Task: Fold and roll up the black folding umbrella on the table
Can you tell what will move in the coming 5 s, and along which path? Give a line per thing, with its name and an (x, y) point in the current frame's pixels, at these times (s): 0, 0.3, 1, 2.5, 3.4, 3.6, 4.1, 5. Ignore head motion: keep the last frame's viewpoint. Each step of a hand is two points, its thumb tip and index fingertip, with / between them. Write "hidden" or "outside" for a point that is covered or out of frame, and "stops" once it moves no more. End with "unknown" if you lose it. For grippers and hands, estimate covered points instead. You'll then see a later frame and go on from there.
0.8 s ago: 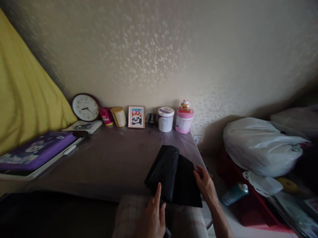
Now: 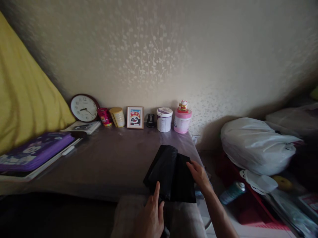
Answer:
right hand: (187, 162)/(185, 163) (182, 158)/(179, 159) (168, 158)/(167, 153) (173, 157)/(167, 154) (172, 210)/(166, 211) (187, 182)/(183, 179) (189, 165)/(189, 164) (175, 156)/(175, 152)

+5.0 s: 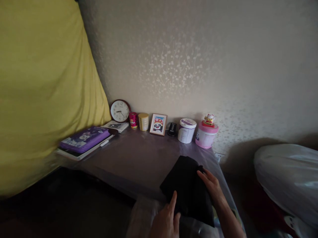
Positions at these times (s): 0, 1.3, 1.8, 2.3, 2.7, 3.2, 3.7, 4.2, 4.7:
black folding umbrella: (186, 188) (183, 186) (184, 187) (184, 186) (182, 187) (182, 188) (181, 185) stops
left hand: (175, 214)/(175, 192) (175, 213)/(180, 193) (174, 214)/(176, 193) (176, 213)/(176, 192) (178, 213)/(178, 192) (175, 213)/(174, 193) (175, 204)/(171, 190) (173, 200)/(168, 188) (174, 203)/(169, 189)
right hand: (198, 171)/(197, 167) (184, 184)/(179, 180) (196, 169)/(188, 164) (208, 174)/(203, 169) (211, 183)/(207, 182) (209, 181)/(206, 179) (200, 186)/(194, 183) (189, 212)/(185, 210) (197, 203)/(192, 204)

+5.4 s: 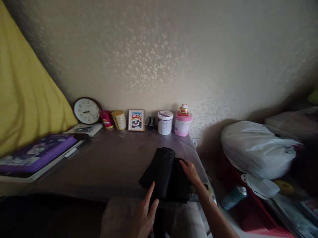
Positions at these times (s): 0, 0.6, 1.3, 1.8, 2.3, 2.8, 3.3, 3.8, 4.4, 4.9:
right hand: (181, 160)/(181, 165) (175, 154)/(175, 153) (163, 158)/(164, 150) (160, 173)/(158, 172) (171, 153)/(166, 150) (178, 155)/(174, 153) (171, 175)/(167, 173) (169, 188)/(165, 188) (185, 171)/(182, 170) (182, 162)/(180, 168)

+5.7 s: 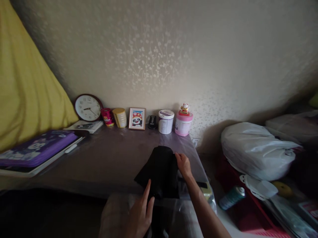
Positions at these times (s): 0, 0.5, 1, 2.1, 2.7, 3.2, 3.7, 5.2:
left hand: (150, 196)/(150, 179) (155, 201)/(151, 179) (152, 202)/(149, 181) (151, 201)/(151, 181) (151, 197)/(149, 180) (150, 192)/(145, 179) unknown
right hand: (176, 153)/(175, 156) (170, 151)/(169, 152) (166, 158)/(165, 153) (174, 154)/(168, 150) (180, 159)/(176, 158) (171, 176)/(166, 172) (164, 181)/(161, 182) (174, 158)/(173, 163)

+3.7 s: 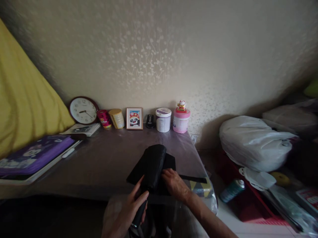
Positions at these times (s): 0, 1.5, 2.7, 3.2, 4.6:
right hand: (164, 179)/(161, 180) (173, 156)/(173, 161) (158, 164)/(158, 158) (156, 170)/(153, 169) (181, 158)/(178, 156)

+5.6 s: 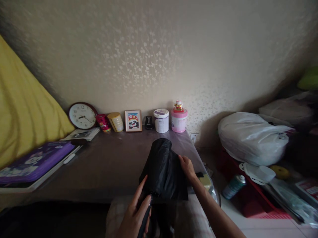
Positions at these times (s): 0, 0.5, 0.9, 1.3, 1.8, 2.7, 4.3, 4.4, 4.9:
black folding umbrella: (160, 171) (157, 173) stops
right hand: (179, 155)/(181, 163) (175, 159)/(172, 159) (165, 176)/(165, 178) (167, 186)/(164, 187) (180, 162)/(178, 163) (177, 160)/(177, 163) (166, 153)/(162, 156) (164, 155)/(160, 156) (153, 175)/(152, 173)

